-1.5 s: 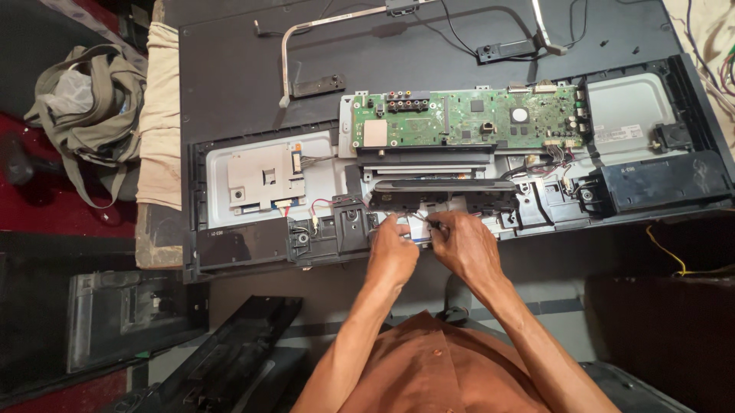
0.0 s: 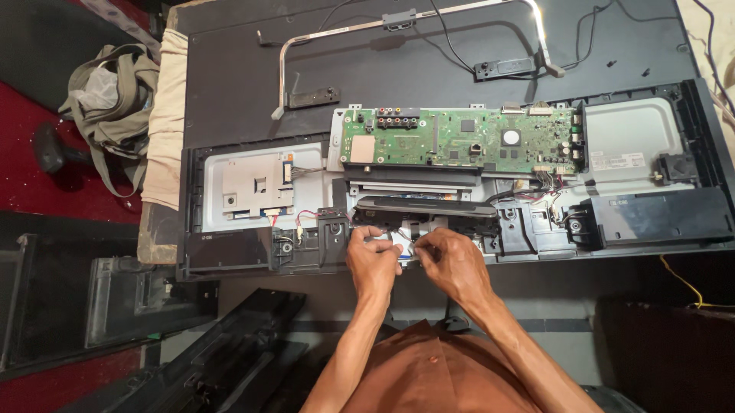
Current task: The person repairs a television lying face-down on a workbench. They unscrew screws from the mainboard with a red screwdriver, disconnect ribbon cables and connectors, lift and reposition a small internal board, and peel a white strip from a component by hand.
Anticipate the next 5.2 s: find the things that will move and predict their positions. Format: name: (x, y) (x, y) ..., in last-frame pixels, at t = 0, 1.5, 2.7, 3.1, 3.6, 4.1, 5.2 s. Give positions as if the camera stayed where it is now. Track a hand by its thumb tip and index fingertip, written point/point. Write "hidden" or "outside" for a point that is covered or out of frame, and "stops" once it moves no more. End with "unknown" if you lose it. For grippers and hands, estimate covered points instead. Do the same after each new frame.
short white ribbon cable with blue ends: (402, 243) (405, 243) (466, 224) (564, 148) (558, 104) (568, 96) (506, 88)
left hand: (400, 246)/(381, 233) (409, 249)/(389, 236) (454, 236)/(438, 222) (548, 166)/(540, 155) (570, 69)/(566, 33) (584, 44)/(566, 15) (513, 32)/(479, 0)
right hand: (417, 251)/(418, 246) (425, 253)/(427, 249) (486, 224)/(486, 180) (567, 146)/(560, 127) (567, 91)/(562, 73) (574, 81)/(559, 68) (520, 50)/(497, 53)

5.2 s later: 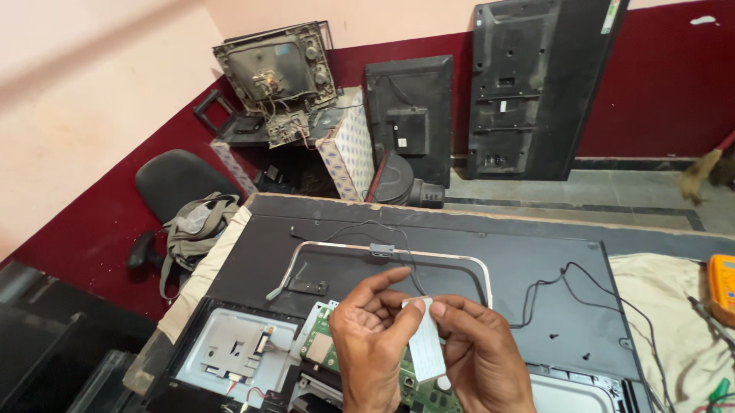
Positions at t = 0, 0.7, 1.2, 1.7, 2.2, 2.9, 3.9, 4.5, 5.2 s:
short white ribbon cable with blue ends: (424, 340) (408, 376) outside outside outside outside outside (412, 378) (423, 401)
left hand: (421, 304)/(406, 270) (398, 339)/(392, 293) (390, 381)/(385, 328) (381, 394)/(377, 337) (377, 393)/(376, 339) (374, 387)/(375, 336) (382, 385)/(379, 332) outside/(383, 351) (386, 391)/(372, 345)
right hand: (444, 307)/(430, 303) (428, 338)/(413, 336) (422, 375)/(413, 383) (412, 385)/(406, 394) (417, 378)/(418, 397) (413, 379)/(398, 388) (412, 379)/(404, 386) (448, 363)/(443, 356) outside/(445, 390)

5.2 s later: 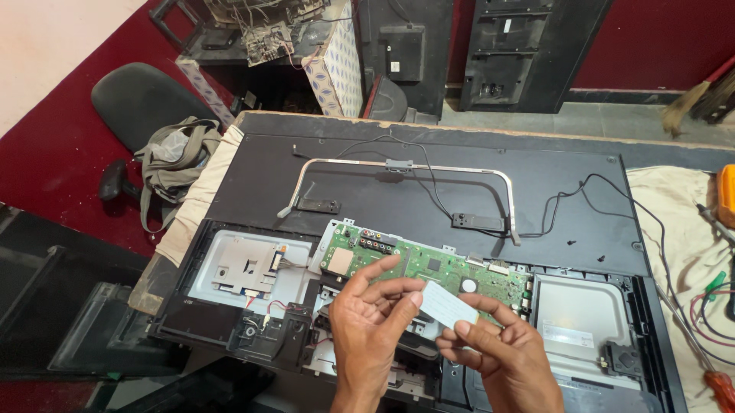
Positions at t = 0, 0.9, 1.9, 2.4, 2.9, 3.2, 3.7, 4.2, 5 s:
short white ribbon cable with blue ends: (447, 307) (443, 316) (433, 315) (428, 313) (432, 314) (433, 313) (432, 318) (493, 339) (483, 349)
left hand: (417, 297)/(398, 257) (421, 303)/(400, 266) (417, 295)/(400, 264) (408, 293)/(391, 264) (412, 293)/(393, 262) (414, 294)/(396, 262) (419, 296)/(402, 259) (439, 318)/(446, 308) (457, 328)/(461, 323)
right hand: (466, 324)/(461, 300) (458, 335)/(451, 324) (463, 324)/(436, 334) (466, 336)/(437, 339) (442, 356)/(434, 332) (441, 352)/(433, 335) (452, 348)/(437, 332) (480, 337)/(480, 327) (468, 344)/(472, 345)

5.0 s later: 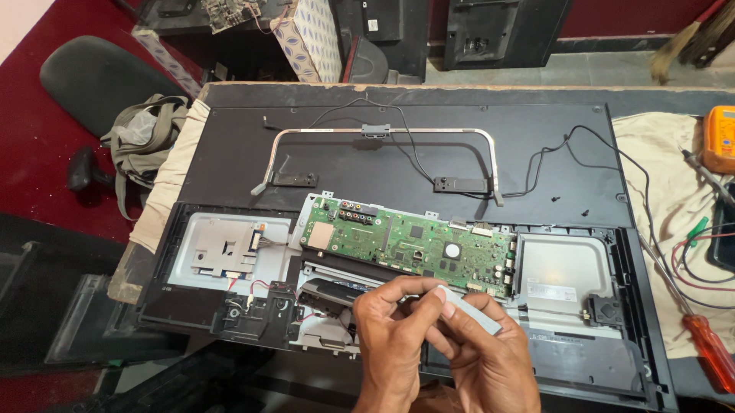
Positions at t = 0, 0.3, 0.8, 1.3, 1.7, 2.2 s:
short white ribbon cable with blue ends: (469, 312) (465, 313) (459, 313) (460, 314) (457, 323) (461, 322)
left hand: (441, 293)/(445, 288) (436, 292)/(443, 291) (423, 284)/(437, 291) (426, 297)/(432, 284) (427, 298)/(427, 282) (433, 299)/(428, 268)

